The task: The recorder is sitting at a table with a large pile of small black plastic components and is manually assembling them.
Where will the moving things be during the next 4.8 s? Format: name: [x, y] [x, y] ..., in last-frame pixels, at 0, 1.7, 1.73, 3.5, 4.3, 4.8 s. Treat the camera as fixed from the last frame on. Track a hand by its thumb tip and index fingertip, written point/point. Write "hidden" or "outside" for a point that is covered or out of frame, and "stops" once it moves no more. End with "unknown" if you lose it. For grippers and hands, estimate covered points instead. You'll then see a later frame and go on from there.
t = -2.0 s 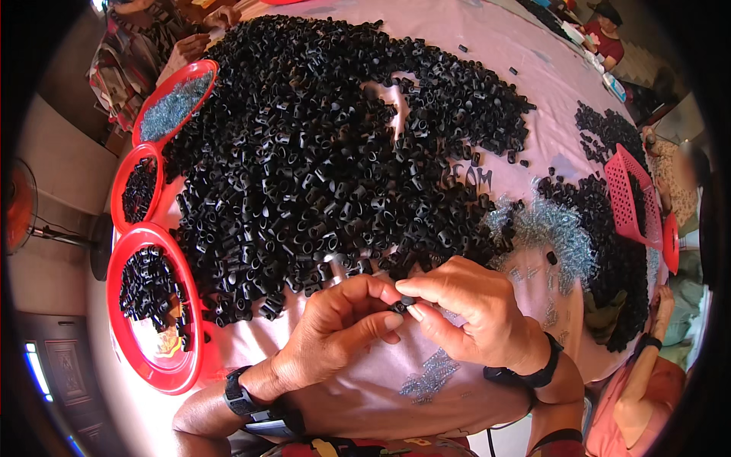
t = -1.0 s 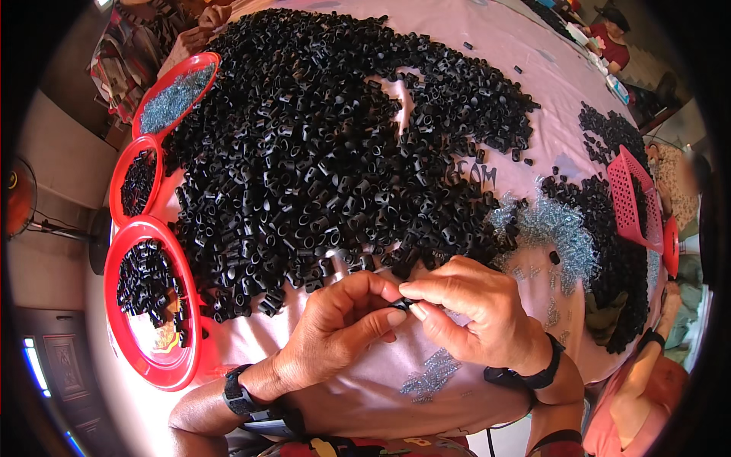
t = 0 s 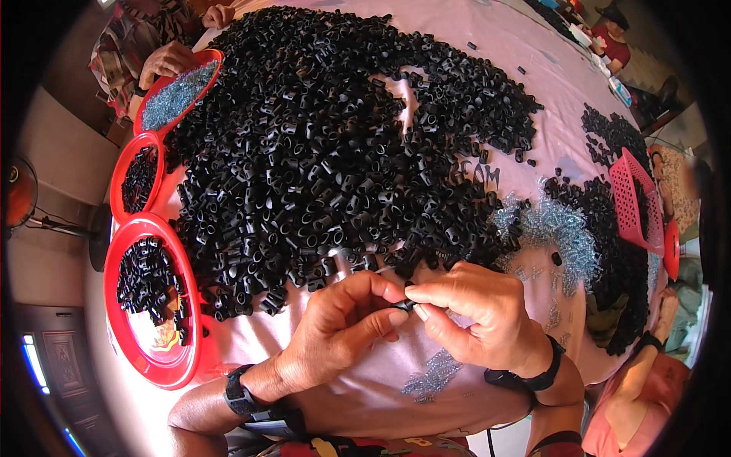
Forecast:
left hand: [398, 317]/[403, 300] [389, 326]/[394, 314] [389, 325]/[394, 313] [396, 310]/[399, 298] [400, 308]/[416, 300] [403, 307]/[419, 321]
right hand: [423, 308]/[414, 289] [423, 324]/[418, 313] [421, 321]/[416, 312] [415, 315]/[409, 289] [401, 323]/[398, 278] [402, 324]/[402, 276]

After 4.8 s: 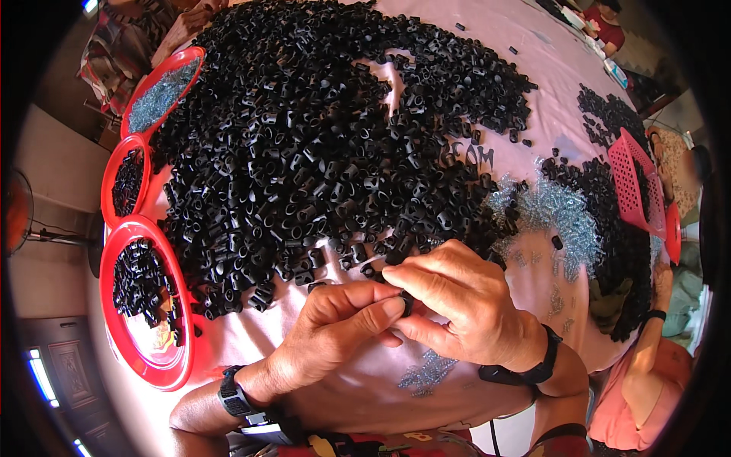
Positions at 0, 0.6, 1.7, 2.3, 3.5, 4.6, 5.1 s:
small black plastic component: [405, 304] [408, 308] [139, 270] hidden hidden hidden hidden
left hand: [395, 299]/[413, 312] [392, 300]/[410, 321] [126, 278]/[145, 265] [331, 312]/[337, 283] [379, 300]/[396, 267] [383, 291]/[396, 263] [399, 301]/[403, 268]
right hand: [396, 316]/[391, 266] [402, 318]/[397, 274] [413, 275]/[407, 250] [443, 277]/[459, 279] [447, 277]/[450, 270] [434, 281]/[434, 272] [426, 289]/[416, 274]

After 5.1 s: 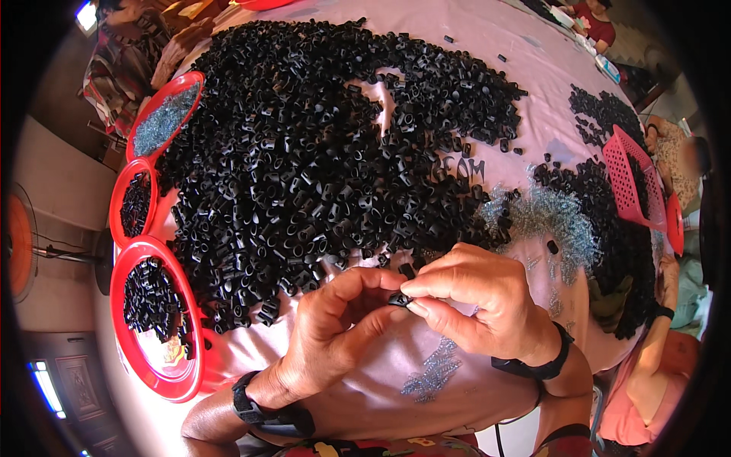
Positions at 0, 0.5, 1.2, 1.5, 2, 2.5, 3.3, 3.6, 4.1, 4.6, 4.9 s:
small black plastic component: [399, 299] [373, 288] [386, 304] [394, 309] [396, 312] [395, 309] [399, 318] [396, 316] [395, 307] [399, 307] [400, 309]
left hand: [397, 312]/[399, 281] [376, 302]/[369, 279] [384, 319]/[390, 287] [389, 328]/[397, 296] [388, 322]/[399, 293] [393, 321]/[401, 297] [387, 332]/[393, 310] [390, 328]/[391, 311] [392, 312]/[395, 298] [394, 312]/[406, 306] [394, 315]/[410, 305]
right hand: [420, 300]/[409, 286] [423, 307]/[418, 296] [417, 305]/[419, 290] [412, 313]/[407, 298] [415, 311]/[411, 300] [415, 309]/[409, 297] [417, 319]/[419, 316] [414, 317]/[416, 313] [408, 316]/[391, 286] [398, 331]/[388, 285] [398, 326]/[388, 286]

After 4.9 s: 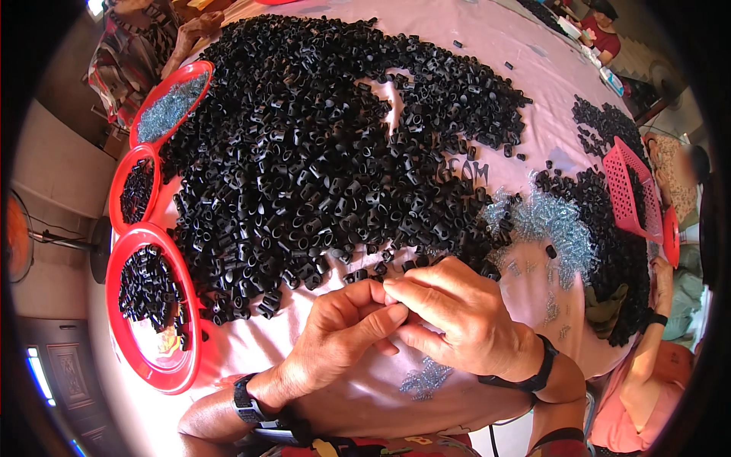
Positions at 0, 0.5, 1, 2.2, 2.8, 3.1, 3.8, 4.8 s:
small black plastic component: [402, 305] [406, 309] [405, 311] [404, 315] [405, 317] [406, 319] [405, 320] hidden
left hand: [395, 310]/[411, 302] [396, 316]/[415, 314] [394, 310]/[414, 315] [384, 319]/[403, 308] [388, 319]/[407, 306] [390, 317]/[404, 310] [393, 314]/[407, 310] [134, 291]/[152, 275]
right hand: [398, 322]/[392, 281] [405, 322]/[397, 280] [402, 320]/[396, 284] [395, 333]/[386, 281] [397, 343]/[382, 284] [396, 340]/[381, 289] [393, 333]/[389, 288] [455, 281]/[468, 279]

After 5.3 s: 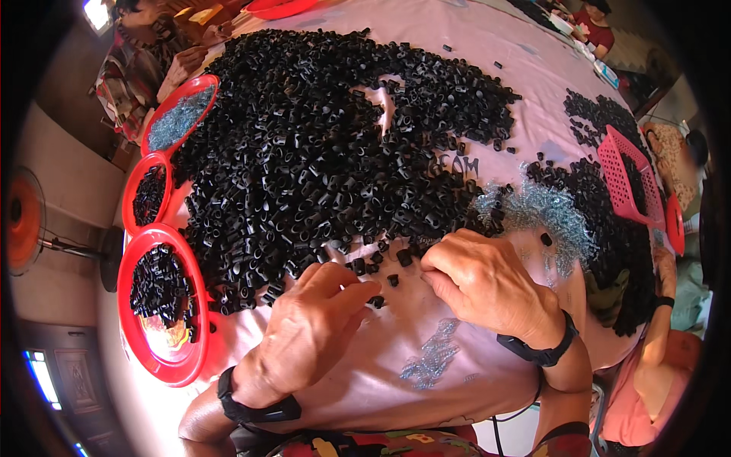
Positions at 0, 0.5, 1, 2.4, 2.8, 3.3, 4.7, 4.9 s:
small black plastic component: [372, 296] [381, 296] [387, 306] [368, 282] [385, 296] [385, 300] [388, 306] [390, 307]
left hand: [361, 311]/[375, 289] [370, 304]/[384, 288] [381, 309]/[395, 288] [362, 291]/[369, 273] [379, 308]/[384, 292] [380, 310]/[387, 294] [384, 316]/[387, 303] [387, 319]/[386, 306]
right hand: [434, 271]/[442, 270] [422, 292]/[411, 280] [404, 303]/[393, 294] [406, 294]/[399, 283] [405, 295]/[390, 280] [400, 298]/[391, 284] [404, 304]/[399, 296] [405, 305]/[407, 302]

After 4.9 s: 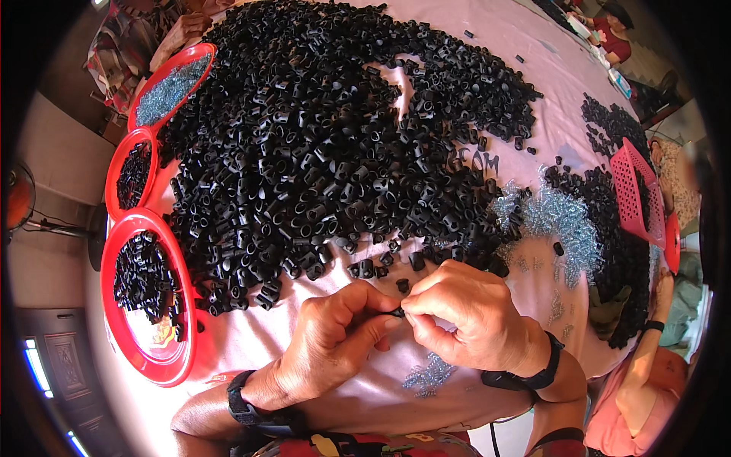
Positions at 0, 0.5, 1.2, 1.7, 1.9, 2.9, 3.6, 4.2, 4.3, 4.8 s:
left hand: [391, 324]/[391, 309] [390, 323]/[388, 310] [390, 315]/[388, 302] [392, 301]/[402, 291] [394, 305]/[405, 296] [399, 317]/[416, 329] [394, 314]/[417, 313] [388, 300]/[410, 307] [387, 298]/[408, 308] [390, 310]/[410, 303]
right hand: [414, 312]/[419, 311] [412, 313]/[408, 311] [412, 307]/[417, 304] [404, 320]/[399, 279] [400, 321]/[395, 280] [399, 324]/[398, 281] [395, 324]/[395, 279] [399, 323]/[395, 277] [399, 323]/[395, 277] [393, 331]/[389, 278]

